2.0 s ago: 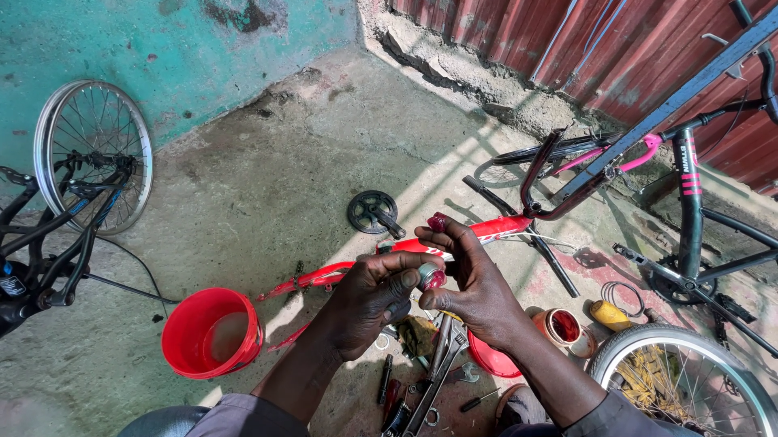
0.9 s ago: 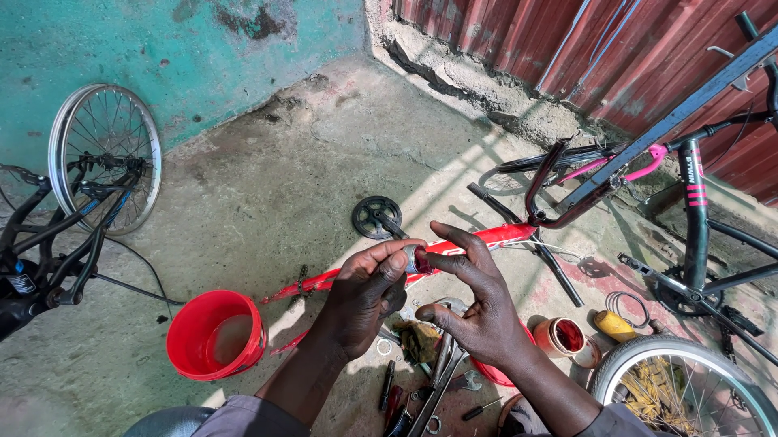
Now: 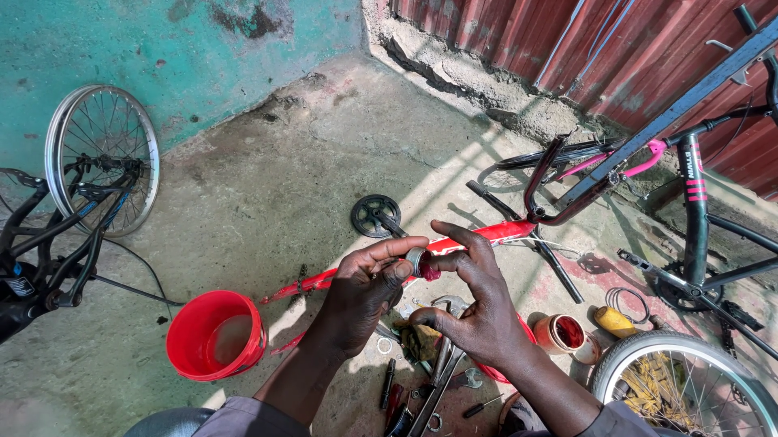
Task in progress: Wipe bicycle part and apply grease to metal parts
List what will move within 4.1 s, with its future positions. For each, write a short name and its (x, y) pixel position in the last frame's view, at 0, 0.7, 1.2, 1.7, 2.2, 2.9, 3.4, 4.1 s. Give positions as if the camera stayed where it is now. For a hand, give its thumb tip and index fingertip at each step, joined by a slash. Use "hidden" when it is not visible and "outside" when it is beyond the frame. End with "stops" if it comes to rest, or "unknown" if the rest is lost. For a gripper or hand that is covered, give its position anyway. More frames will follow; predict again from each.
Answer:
silver bottom bracket cup: (418, 261) (387, 239) (400, 245) (423, 251) (427, 256) (425, 257) (430, 262) (412, 263)
caged ball bearing ring: hidden (383, 275) (400, 279) (442, 257) (441, 254) (439, 255) (439, 259) hidden
left hand: (409, 262)/(428, 241) (369, 239)/(392, 232) (380, 243)/(409, 232) (410, 257)/(420, 231) (420, 264)/(429, 237) (416, 265)/(427, 238) (426, 272)/(430, 246) (398, 257)/(414, 245)
right hand: (411, 316)/(424, 272) (412, 297)/(437, 268) (399, 285)/(426, 254) (449, 254)/(482, 229) (449, 250)/(487, 218) (450, 251)/(485, 221) (443, 262)/(472, 224) (430, 296)/(433, 258)

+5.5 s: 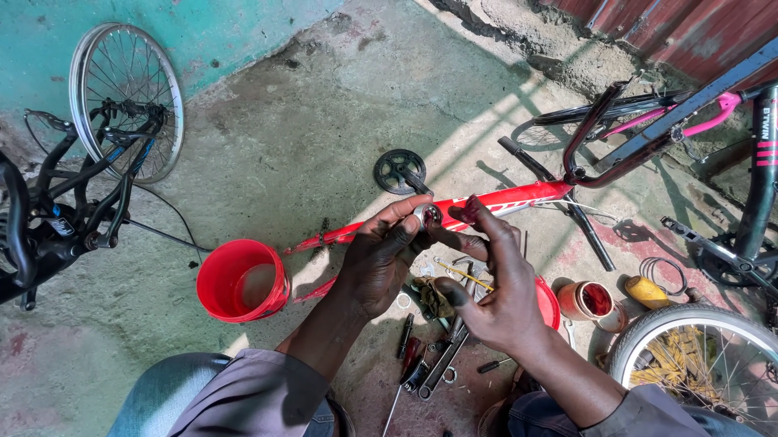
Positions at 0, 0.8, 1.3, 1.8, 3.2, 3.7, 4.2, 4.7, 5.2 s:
silver bottom bracket cup: (427, 217) (431, 215) (430, 224) (429, 222) (431, 218) (433, 220) (439, 222) (414, 277) hidden
left hand: (415, 220)/(426, 201) (426, 220)/(434, 195) (418, 211)/(439, 229) (421, 210)/(444, 204) (419, 214)/(433, 197) (427, 220)/(434, 195) (445, 238)/(440, 201) (417, 245)/(422, 264) (409, 336)/(400, 343)
right hand: (437, 282)/(473, 203) (446, 263)/(453, 206) (435, 274)/(442, 221) (438, 283)/(441, 232) (504, 253)/(450, 224) (485, 257)/(440, 232) (520, 235)/(450, 230) (534, 203)/(478, 210) (563, 203)/(507, 210)

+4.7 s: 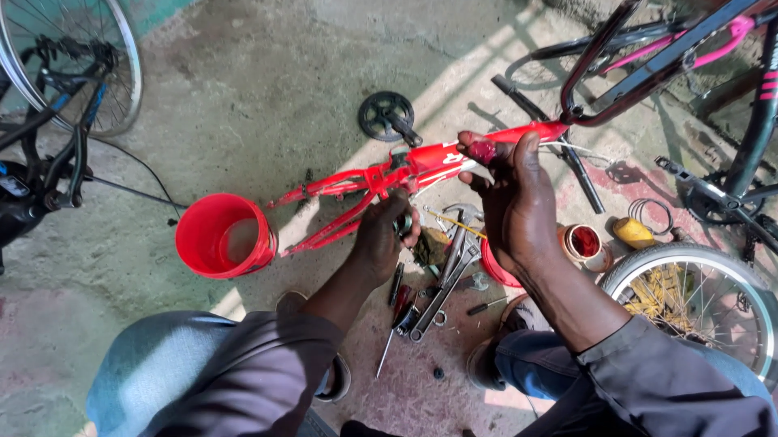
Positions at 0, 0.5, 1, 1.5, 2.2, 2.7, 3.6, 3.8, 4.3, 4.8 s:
silver bottom bracket cup: (402, 223) hidden hidden hidden (418, 175) (434, 183) (432, 186) (435, 187) (407, 200) hidden
black bottom bracket spindle: (396, 284) (396, 284) (398, 236) (439, 172) (500, 147) (487, 153) (462, 155) (473, 157) (493, 145) (435, 173)
caged ball bearing ring: hidden hidden hidden hidden (416, 172) (440, 180) hidden hidden hidden hidden
left hand: (405, 189)/(411, 210) (399, 284)/(391, 291) (424, 257)/(418, 256) (434, 174)/(433, 176) (425, 193)/(415, 148) (438, 198)/(429, 150) (441, 194)/(425, 141) (444, 196)/(430, 146) (413, 162)/(431, 165) (420, 172)/(427, 177)
right hand: (535, 134)/(471, 146) (568, 132)/(504, 144) (487, 136)/(490, 120) (433, 196)/(449, 147) (484, 166)/(510, 117) (464, 179)/(511, 119) (451, 188)/(495, 114) (456, 183)/(494, 117) (470, 181)/(510, 114) (438, 216)/(480, 115)

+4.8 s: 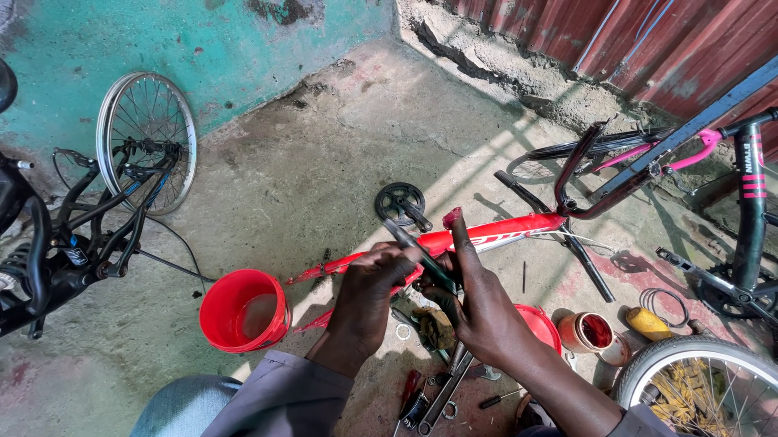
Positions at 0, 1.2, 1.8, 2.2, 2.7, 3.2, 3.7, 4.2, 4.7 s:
left hand: (415, 254)/(421, 259) (425, 269)/(436, 259) (428, 269)/(432, 247) (417, 263)/(425, 251) (429, 273)/(434, 248) (430, 274)/(423, 254) (423, 272)/(424, 246) (429, 273)/(432, 250) (426, 271)/(431, 249)
right hand: (430, 291)/(460, 211) (452, 260)/(433, 224) (435, 275)/(431, 226) (449, 268)/(439, 236) (446, 267)/(446, 218) (443, 281)/(437, 223) (442, 275)/(440, 226) (430, 289)/(439, 226) (446, 275)/(443, 233)

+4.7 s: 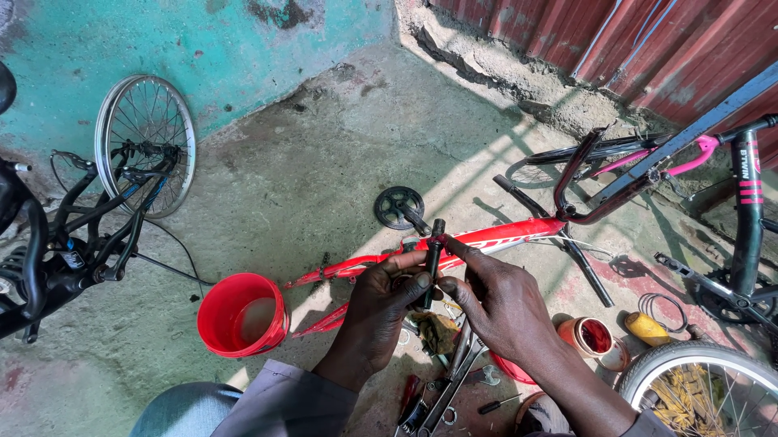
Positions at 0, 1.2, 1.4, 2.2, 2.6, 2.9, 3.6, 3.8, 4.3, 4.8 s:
black bottom bracket spindle: (432, 263) (434, 261) (434, 261) (427, 258) (448, 271) (451, 274) (435, 261) (433, 259) (422, 255) (439, 271)
caged ball bearing ring: hidden hidden hidden (503, 291) hidden hidden hidden hidden hidden (483, 266)
left hand: (428, 276)/(433, 254) (432, 280)/(439, 252) (434, 281)/(439, 252) (430, 279)/(432, 250) (445, 294)/(453, 262) (449, 297)/(452, 263) (433, 281)/(438, 250) (430, 280)/(440, 248) (422, 273)/(426, 244) (442, 292)/(438, 260)
right hand: (448, 279)/(445, 238) (470, 266)/(451, 222) (475, 267)/(446, 225) (539, 232)/(455, 221) (518, 267)/(483, 201) (501, 279)/(487, 198) (513, 265)/(467, 206) (481, 281)/(449, 218) (464, 283)/(427, 237) (492, 246)/(492, 227)

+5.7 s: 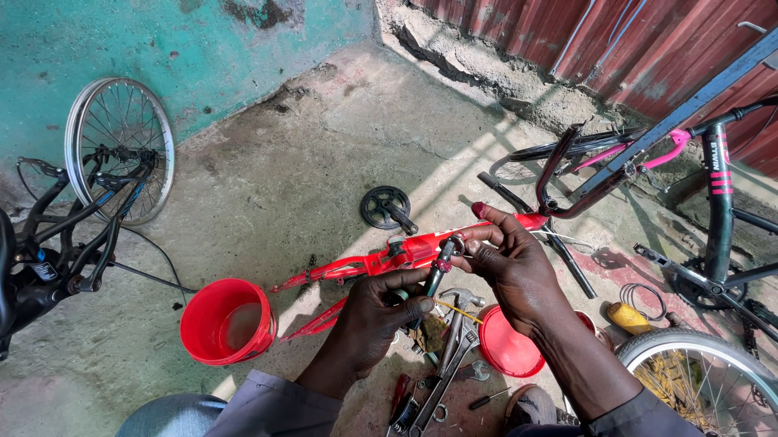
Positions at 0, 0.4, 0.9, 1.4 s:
caged ball bearing ring: (457, 244) (446, 255) (440, 266) (437, 257)
right hand: (468, 244)/(473, 210) (457, 254)/(462, 207) (450, 266)/(450, 222) (469, 238)/(456, 212)

